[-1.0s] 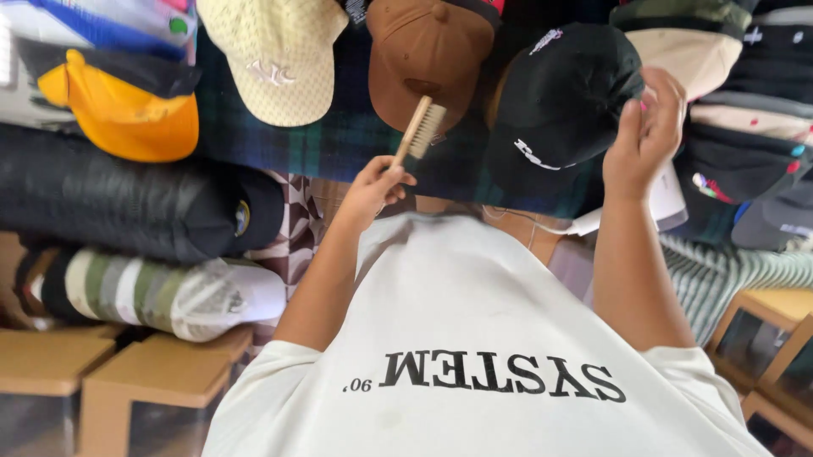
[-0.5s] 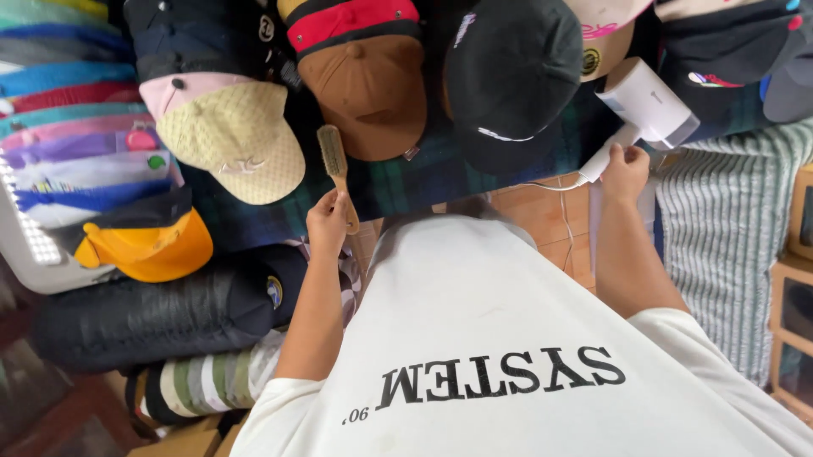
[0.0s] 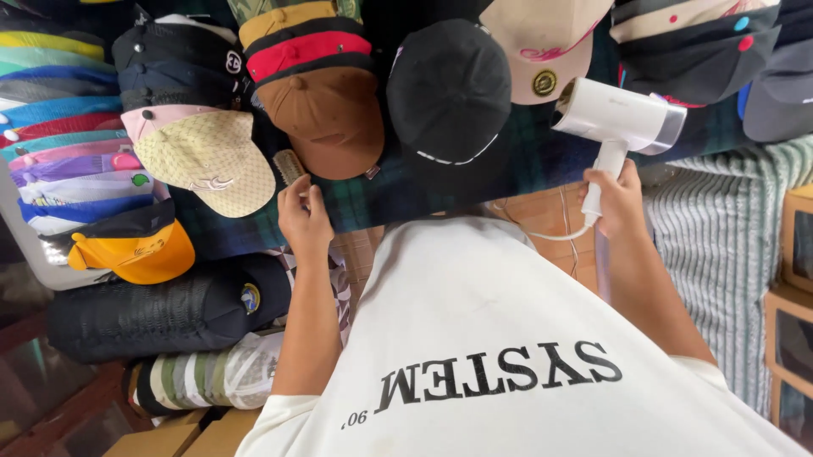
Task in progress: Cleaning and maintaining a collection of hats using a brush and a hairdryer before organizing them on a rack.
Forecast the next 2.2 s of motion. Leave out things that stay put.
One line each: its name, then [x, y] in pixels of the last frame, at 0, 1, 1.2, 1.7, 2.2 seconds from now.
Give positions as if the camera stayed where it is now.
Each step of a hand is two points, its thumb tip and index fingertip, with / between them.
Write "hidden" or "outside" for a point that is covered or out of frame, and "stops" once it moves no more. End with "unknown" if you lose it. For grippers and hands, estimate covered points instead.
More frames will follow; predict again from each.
white hairdryer: [617, 124] [543, 39] [531, 3] [480, 34] [406, 22]
left hand: [314, 187]/[307, 177] [432, 83]/[425, 57] [428, 87]/[414, 61] [426, 93]/[403, 63] [440, 126]/[380, 97]
right hand: [586, 171]/[603, 161] [565, 103]/[563, 42] [552, 73]/outside [536, 57]/outside [493, 33]/outside

